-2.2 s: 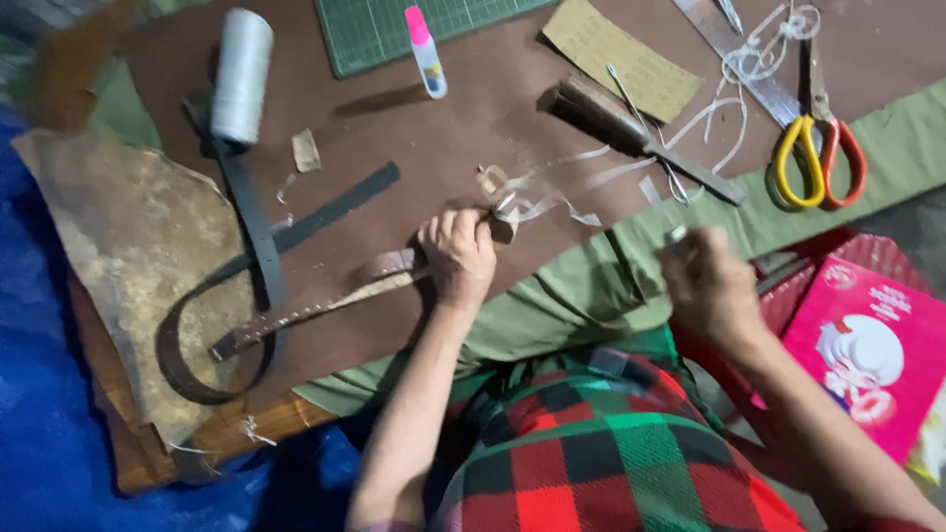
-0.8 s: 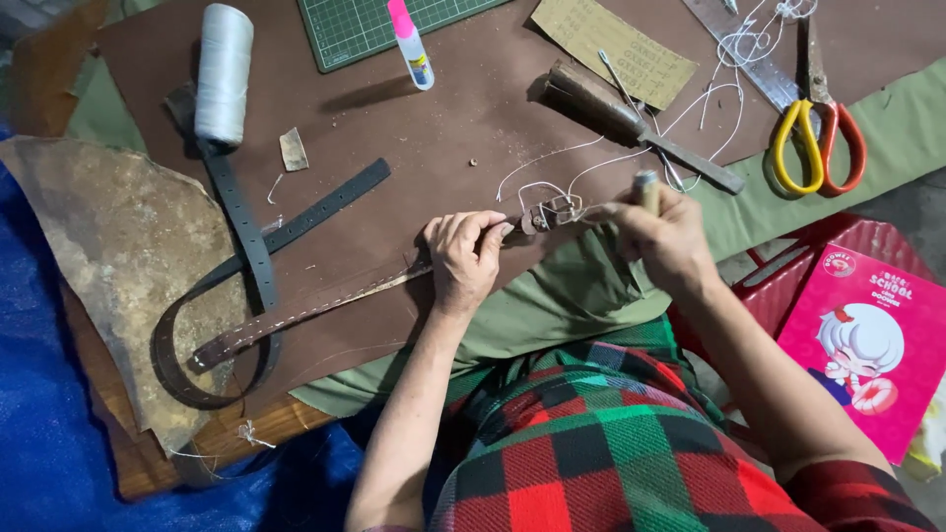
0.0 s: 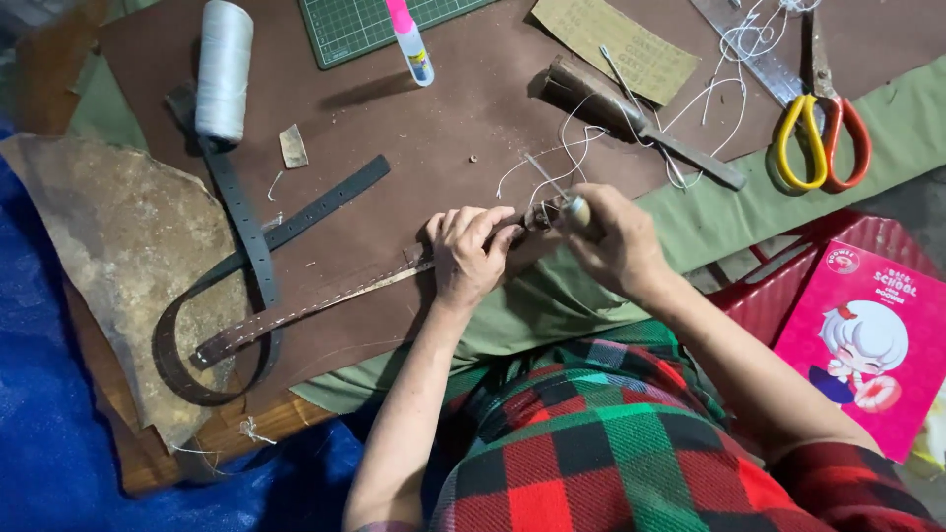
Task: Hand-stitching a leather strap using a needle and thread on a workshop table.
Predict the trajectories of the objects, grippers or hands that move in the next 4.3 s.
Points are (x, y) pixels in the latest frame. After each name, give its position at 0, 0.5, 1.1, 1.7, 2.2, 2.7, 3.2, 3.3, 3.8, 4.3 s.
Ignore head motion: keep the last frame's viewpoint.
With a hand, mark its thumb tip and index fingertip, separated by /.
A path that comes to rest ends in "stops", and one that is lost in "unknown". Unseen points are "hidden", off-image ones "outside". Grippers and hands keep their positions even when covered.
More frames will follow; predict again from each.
brown leather strap with buckle: (396, 267) (413, 262) (429, 253) (437, 250) (438, 250) (437, 248) (437, 248) (441, 247) (449, 254) (460, 254)
wooden-handled stitching awl: (575, 207) (587, 200) (569, 264) (571, 260) stops
right hand: (562, 232)/(563, 194) (571, 220)/(582, 191) (565, 277)/(561, 252) (567, 276)/(565, 255) (565, 273)/(565, 248) (575, 260)/(561, 254) (560, 273)/(553, 238) (560, 256)/(553, 248) (565, 249)/(558, 249) (576, 261)/(560, 249)

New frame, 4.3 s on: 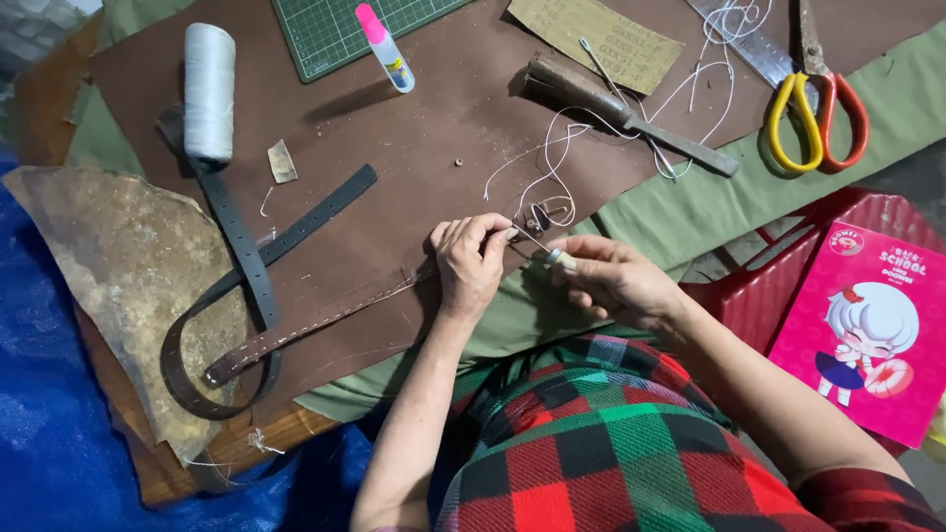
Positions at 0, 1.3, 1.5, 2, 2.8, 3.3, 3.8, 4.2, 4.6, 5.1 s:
length of white thread: (560, 158) (560, 158) (559, 162) (556, 167) (557, 174) (571, 201) (546, 212) (498, 211) (454, 188) (428, 194)
left hand: (511, 229)/(506, 228) (489, 216)/(491, 211) (487, 209)/(491, 204) (516, 220)/(524, 210) (494, 213)/(494, 212) (454, 189)/(468, 171) (458, 203)/(449, 154) (441, 204)/(406, 145) (385, 189)/(298, 123) (371, 192)/(268, 166)
right hand: (563, 262)/(548, 251) (568, 291)/(557, 252) (559, 306)/(555, 262) (559, 306)/(557, 262) (560, 298)/(560, 259) stops

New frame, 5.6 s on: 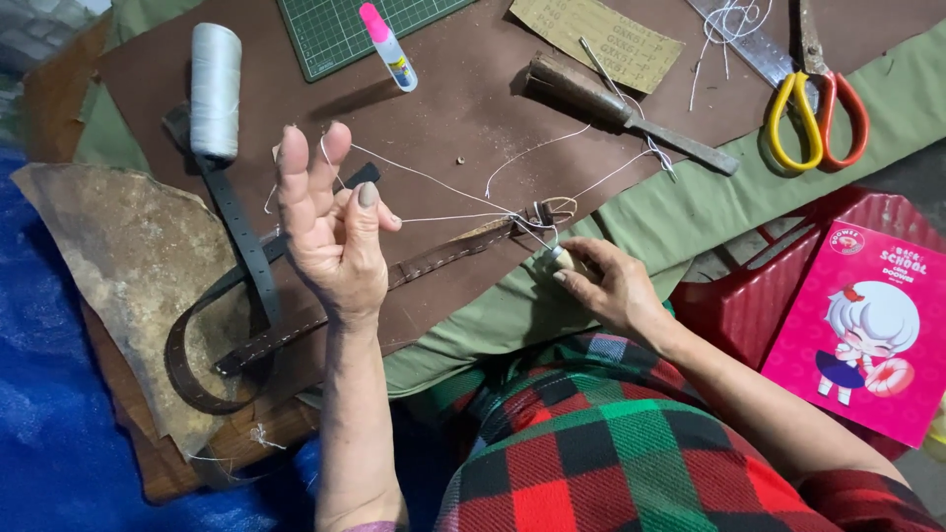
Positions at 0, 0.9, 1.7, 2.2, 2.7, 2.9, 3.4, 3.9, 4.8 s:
brown leather strap with buckle: (402, 273) (402, 273) (402, 273) (402, 273) (402, 273) (402, 273) (383, 281) stops
length of white thread: (436, 182) (443, 185) (436, 190) (450, 192) (483, 202) (484, 201) (464, 195) (465, 195) (573, 182)
left hand: (363, 186)/(294, 139) (389, 174)/(347, 126) (374, 197)/(333, 167) (478, 242)/(470, 228) (528, 256)/(527, 248) (521, 259)/(515, 254) (510, 252)/(502, 250) (507, 251)/(503, 248) (497, 251)/(503, 247)
right hand: (560, 276)/(562, 247) (559, 260)/(561, 231) (559, 231)/(560, 220) (641, 253)/(635, 259) (549, 389)/(548, 387) (555, 239)/(548, 227) (505, 204)/(510, 198) (499, 222)/(503, 214) (581, 222)/(568, 222)

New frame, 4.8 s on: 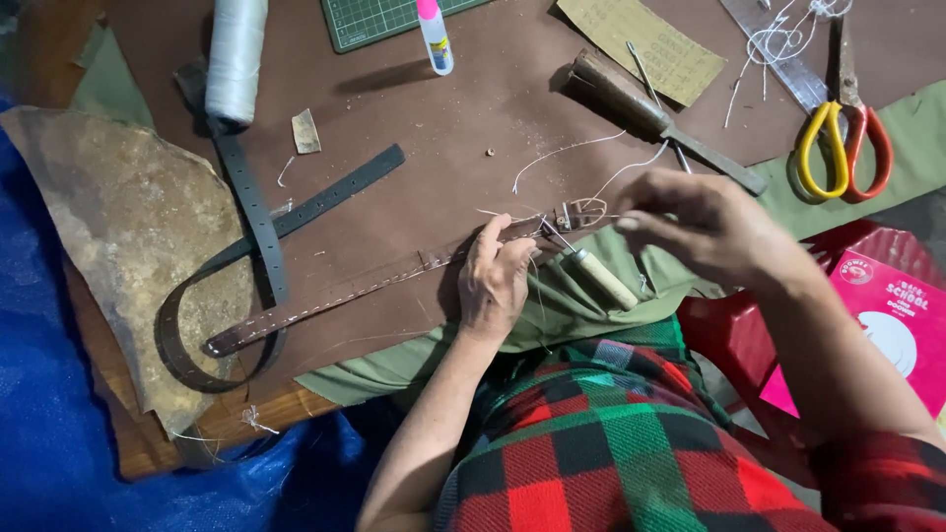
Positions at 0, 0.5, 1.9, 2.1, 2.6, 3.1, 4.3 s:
length of white thread: (606, 186) (681, 199) (546, 140) (563, 133) (586, 119) stops
left hand: (525, 249)/(529, 246) (529, 246)/(531, 246) (551, 272)/(553, 266) (546, 275)/(550, 266) (491, 230)/(479, 200) (536, 231)/(530, 222) (540, 228)/(536, 224)
right hand: (627, 228)/(612, 227) (721, 230)/(714, 210) (554, 63)/(547, 7) (577, 225)/(584, 209) (592, 296)/(603, 267) (593, 266)/(591, 280) (592, 280)/(596, 256)

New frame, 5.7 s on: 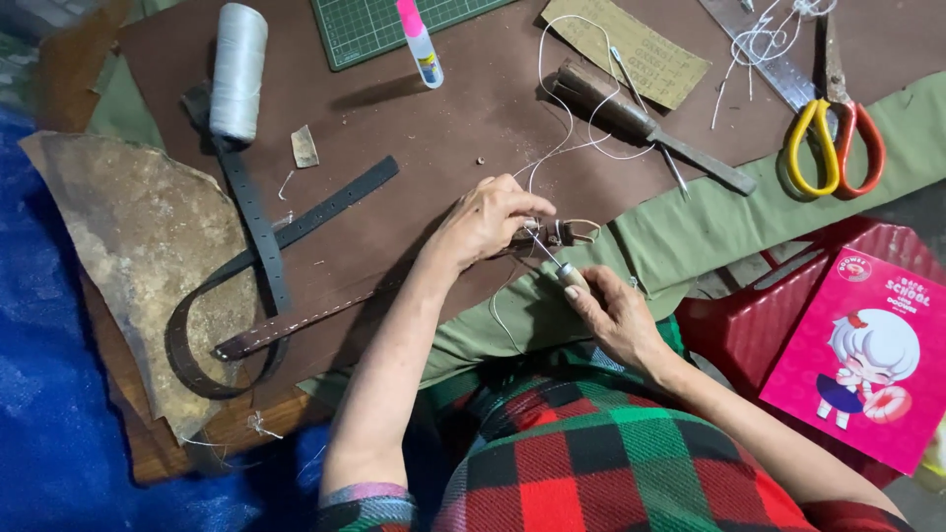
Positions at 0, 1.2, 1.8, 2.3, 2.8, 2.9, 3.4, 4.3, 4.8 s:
brown leather strap with buckle: (392, 285) (395, 282) (401, 279) stops
length of white thread: (568, 121) (534, 115) (533, 105) (529, 111) stops
left hand: (527, 223)/(545, 212) (526, 218)/(528, 214) (513, 221)/(515, 217) (521, 234)/(526, 228) (521, 218)/(526, 212) (518, 221)/(525, 214) (528, 237)/(527, 232) (532, 228)/(533, 216) (540, 234)/(546, 220)
right hand: (570, 294)/(574, 281) (568, 293)/(572, 280) (571, 292)/(574, 280) (569, 291)/(574, 279) (571, 292)/(575, 280) (573, 291)/(575, 281) (572, 290)/(575, 281) (589, 276)/(578, 289) (585, 266)/(577, 292)

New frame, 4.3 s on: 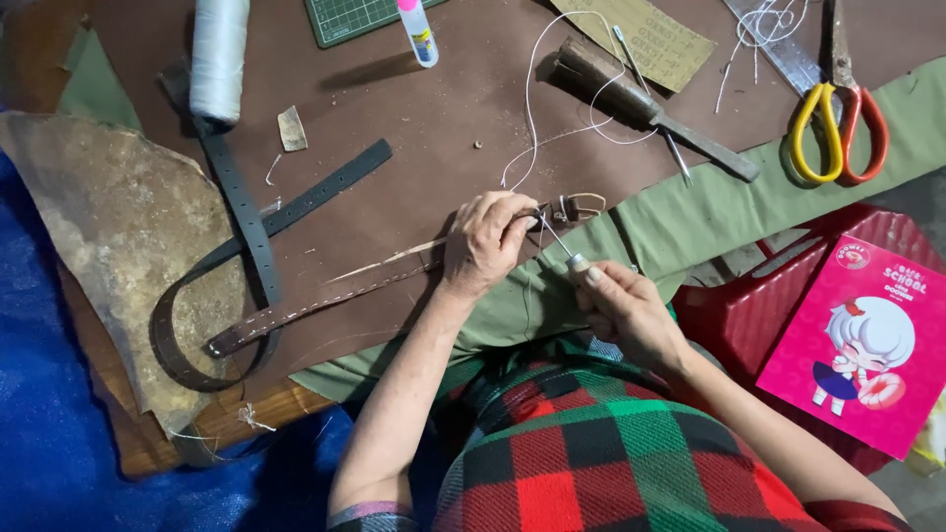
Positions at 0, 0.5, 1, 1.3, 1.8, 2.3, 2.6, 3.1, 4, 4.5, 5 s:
wooden-handled stitching awl: (578, 266) (573, 259) (581, 265) (589, 270) (581, 264) (581, 260) (586, 263) (580, 257) (588, 257) (608, 258) (592, 247)
left hand: (530, 217)/(532, 205) (538, 224)/(545, 209) (538, 221)/(547, 209) (536, 221)/(544, 199) (529, 225)/(524, 186) (529, 225)/(522, 193) (530, 221)/(524, 208) (530, 223)/(519, 218) stops
right hand: (589, 267)/(578, 281) (586, 257)/(577, 284) (579, 288)/(581, 264) (599, 278)/(588, 280) (576, 289)/(583, 257) (579, 286)/(590, 251) (584, 286)/(593, 253) (577, 279)/(586, 248) (590, 273)/(594, 252) (607, 277)/(614, 249) (568, 275)/(574, 258)

